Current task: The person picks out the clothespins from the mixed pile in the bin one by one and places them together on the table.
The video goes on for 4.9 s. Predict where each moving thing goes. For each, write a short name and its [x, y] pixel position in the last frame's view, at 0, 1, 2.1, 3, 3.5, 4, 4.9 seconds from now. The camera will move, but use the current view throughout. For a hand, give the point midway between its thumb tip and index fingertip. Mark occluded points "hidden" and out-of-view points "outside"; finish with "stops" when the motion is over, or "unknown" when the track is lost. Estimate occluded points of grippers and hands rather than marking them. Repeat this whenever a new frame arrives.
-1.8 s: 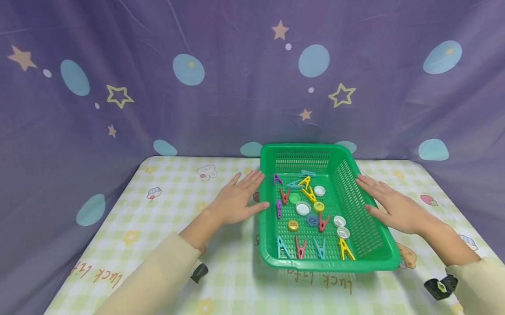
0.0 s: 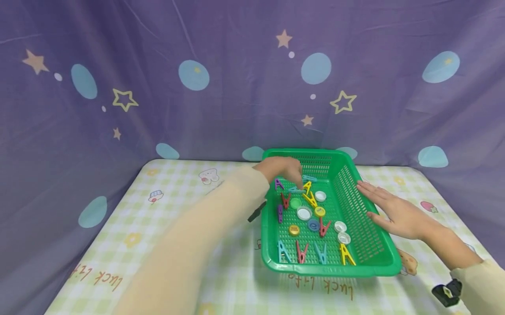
purple clothespin: [280, 213] [280, 213] [289, 206] [293, 208] [286, 207] [276, 202] [248, 197]
left hand: [296, 183] [277, 206] [280, 203] [284, 209] [277, 208] [269, 205] [242, 198]

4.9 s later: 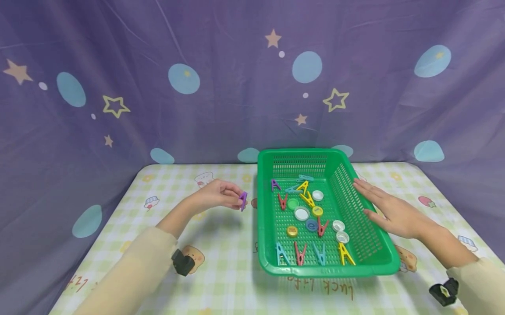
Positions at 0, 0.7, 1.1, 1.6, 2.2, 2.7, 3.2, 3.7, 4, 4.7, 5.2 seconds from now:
purple clothespin: [243, 199] [219, 197] [207, 197] [202, 196] [203, 196] [202, 197] stops
left hand: [238, 201] [212, 196] [200, 194] [195, 194] [195, 194] [194, 197] [192, 197] [200, 185] [216, 177] [261, 160] [279, 162]

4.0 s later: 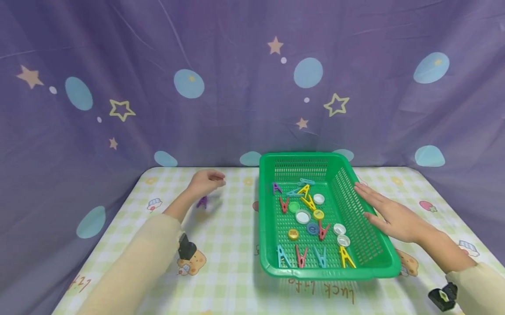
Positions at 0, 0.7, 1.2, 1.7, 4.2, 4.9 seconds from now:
red clothespin: [284, 205] [284, 205] [284, 205] [284, 205] hidden [293, 211]
left hand: [219, 179] [263, 163] [280, 165] [285, 180] unknown

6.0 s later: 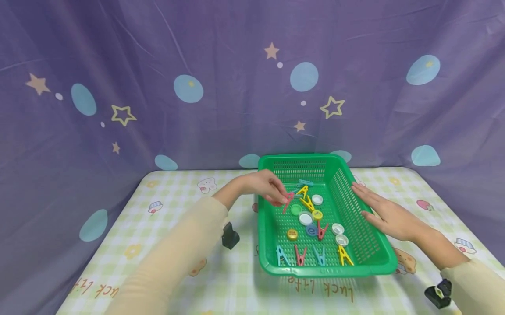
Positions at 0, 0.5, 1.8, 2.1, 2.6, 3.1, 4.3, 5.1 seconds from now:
red clothespin: [287, 200] [271, 196] [216, 201] stops
left hand: [281, 201] [266, 197] [209, 200] [209, 200] [208, 203] [206, 204] [231, 173] [285, 157]

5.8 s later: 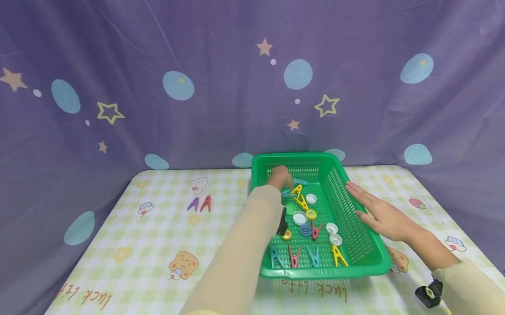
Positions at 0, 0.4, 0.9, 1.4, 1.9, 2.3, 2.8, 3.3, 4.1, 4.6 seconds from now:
light blue clothespin: [286, 193] [286, 193] [289, 191] [291, 189] [293, 187] [283, 185] [261, 177] [237, 176] [218, 193] [219, 201]

